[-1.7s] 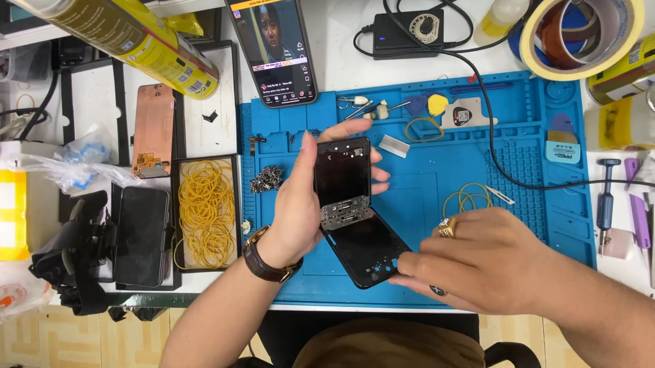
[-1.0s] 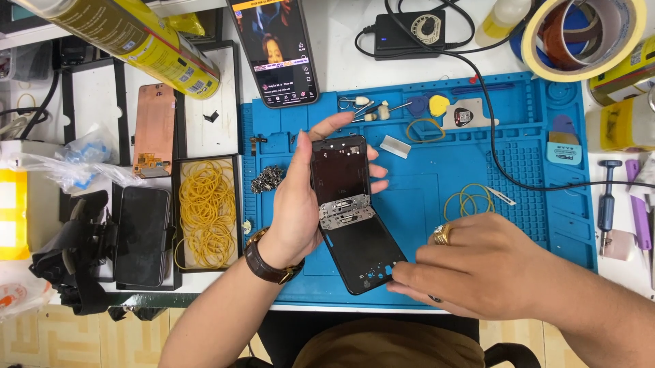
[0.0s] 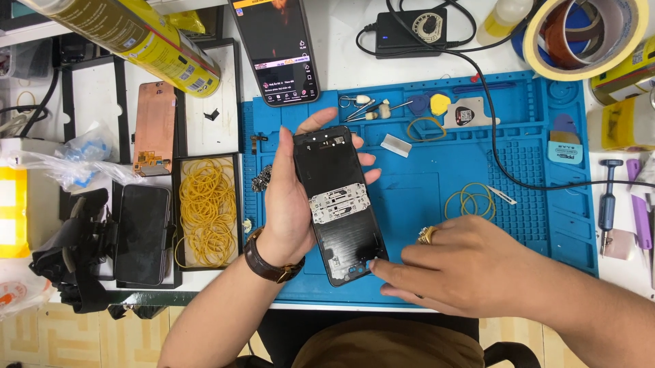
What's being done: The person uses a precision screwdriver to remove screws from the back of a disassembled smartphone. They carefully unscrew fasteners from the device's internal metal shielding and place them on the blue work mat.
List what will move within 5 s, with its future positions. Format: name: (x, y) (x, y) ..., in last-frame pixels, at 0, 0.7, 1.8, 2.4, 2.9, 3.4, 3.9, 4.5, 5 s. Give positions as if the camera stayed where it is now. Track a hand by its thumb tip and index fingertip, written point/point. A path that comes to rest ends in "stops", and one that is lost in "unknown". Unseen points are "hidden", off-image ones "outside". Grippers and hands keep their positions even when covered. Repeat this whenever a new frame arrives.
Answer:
black foldable phone frame with silver hinge: (339, 203) (351, 205) (357, 226) (390, 256) (392, 226) (403, 241) (355, 216) (370, 255) (406, 228)
yellow precision screwdriver: hidden hidden hidden (464, 249) (441, 248) (441, 247) (439, 284) (436, 246) (467, 221)
left hand: (285, 130)/(338, 113) (298, 136)/(344, 115) (310, 159)/(388, 137) (380, 234)/(430, 177) (400, 240)/(438, 182) (417, 231)/(430, 209) (286, 138)/(351, 137) (314, 189)/(401, 211) (399, 211)/(396, 192)
right hand: (385, 291)/(378, 266) (387, 289)/(380, 254) (407, 287)/(414, 269) (400, 237)/(425, 204) (410, 231)/(407, 230) (418, 254)/(432, 241) (398, 297)/(407, 275) (397, 261)/(396, 218) (425, 218)/(423, 221)

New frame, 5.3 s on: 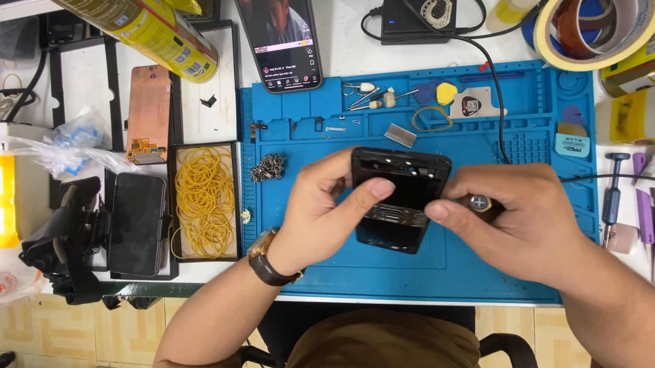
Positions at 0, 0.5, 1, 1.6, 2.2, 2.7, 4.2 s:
black foldable phone frame with silver hinge: (397, 208) (361, 257) (363, 244) (355, 236) stops
yellow precision screwdriver: (479, 204) (445, 186) (466, 176) (415, 196) (391, 209) (386, 236) hidden
left hand: (387, 183)/(394, 174) (401, 243)/(405, 224) (395, 217)/(402, 181) (382, 309)/(365, 245) (368, 289)/(358, 256) (358, 291)/(352, 262) (350, 287)/(345, 254)
right hand: (434, 206)/(448, 220) (410, 181)/(408, 213) (434, 168)/(431, 175) (399, 207)/(389, 193) (377, 221)/(373, 206) (363, 245)/(356, 226) (382, 219)/(366, 229)

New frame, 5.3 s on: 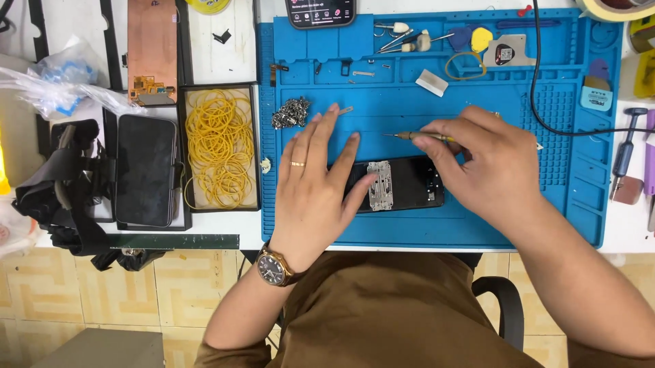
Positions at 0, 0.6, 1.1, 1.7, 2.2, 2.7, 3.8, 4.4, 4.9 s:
yellow precision screwdriver: (430, 136) (426, 154) (390, 162) hidden hidden hidden (403, 139) (393, 164) hidden
left hand: (375, 172)/(356, 136) (402, 208)/(367, 138) (386, 224)/(376, 187) (383, 223)/(375, 188) (386, 225)/(378, 191) (382, 224)/(379, 197) (395, 188)/(367, 135) (381, 214)/(363, 175) (373, 211)/(363, 178)
right hand: (418, 137)/(422, 133) (425, 155)/(426, 145) (394, 165)/(403, 159) (394, 160)/(382, 161) (415, 152)/(399, 168) (430, 154)/(416, 175) (393, 144)/(404, 131) (390, 167)/(403, 163) (398, 158)/(399, 170)

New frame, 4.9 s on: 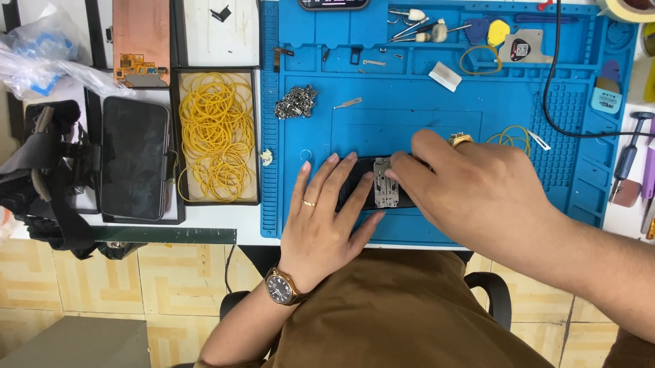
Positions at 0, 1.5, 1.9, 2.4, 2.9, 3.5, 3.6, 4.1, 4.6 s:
left hand: (381, 210)/(372, 175) (379, 210)/(368, 175) (378, 208)/(368, 176) (377, 209)/(368, 174) (379, 209)/(369, 173) (384, 183)/(361, 141) (394, 181)/(366, 139) (409, 189)/(384, 128) (391, 193)/(359, 128)
right hand: (413, 157)/(413, 170) (412, 152)/(417, 169) (380, 165)/(417, 178) (396, 152)/(431, 189) (379, 175)/(431, 177) (425, 133)/(429, 129) (419, 135)/(428, 131) (412, 137)/(423, 133) (427, 140)/(437, 134)

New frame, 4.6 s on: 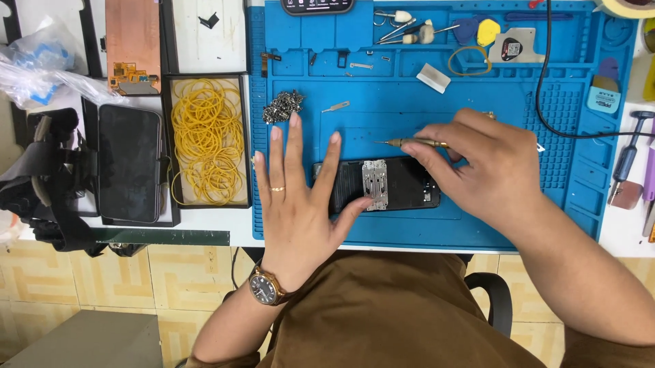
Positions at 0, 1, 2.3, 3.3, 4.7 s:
yellow precision screwdriver: (424, 143) hidden hidden (392, 162) (410, 165)
left hand: (372, 199)/(338, 135) (365, 219)/(355, 186) (360, 219)/(351, 191) (365, 223)/(355, 193) (380, 217)/(359, 173)
right hand: (406, 146)/(417, 140) (379, 174)/(396, 169) (415, 155)/(395, 172) (392, 168)/(403, 159) (416, 170)/(422, 163)

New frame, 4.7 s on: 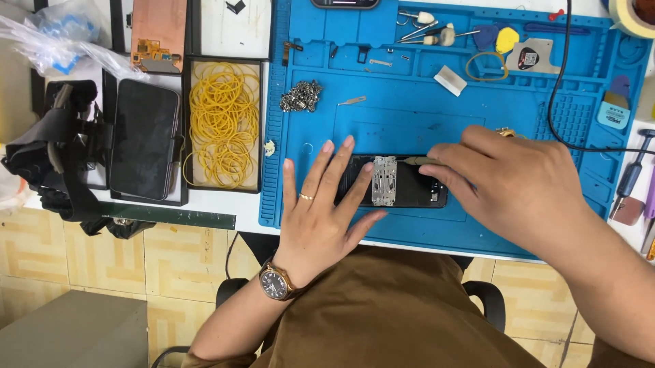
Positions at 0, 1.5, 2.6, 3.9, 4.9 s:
yellow precision screwdriver: (424, 160) hidden hidden (448, 125) (455, 122)
left hand: (388, 211)/(373, 164) (381, 211)/(377, 177) (377, 234)/(375, 225) (398, 162)/(386, 120) (409, 181)/(394, 123)
right hand: (429, 166)/(435, 160) (427, 141)/(419, 177) (411, 161)/(426, 169) (431, 129)/(440, 124) (439, 122)/(448, 119)

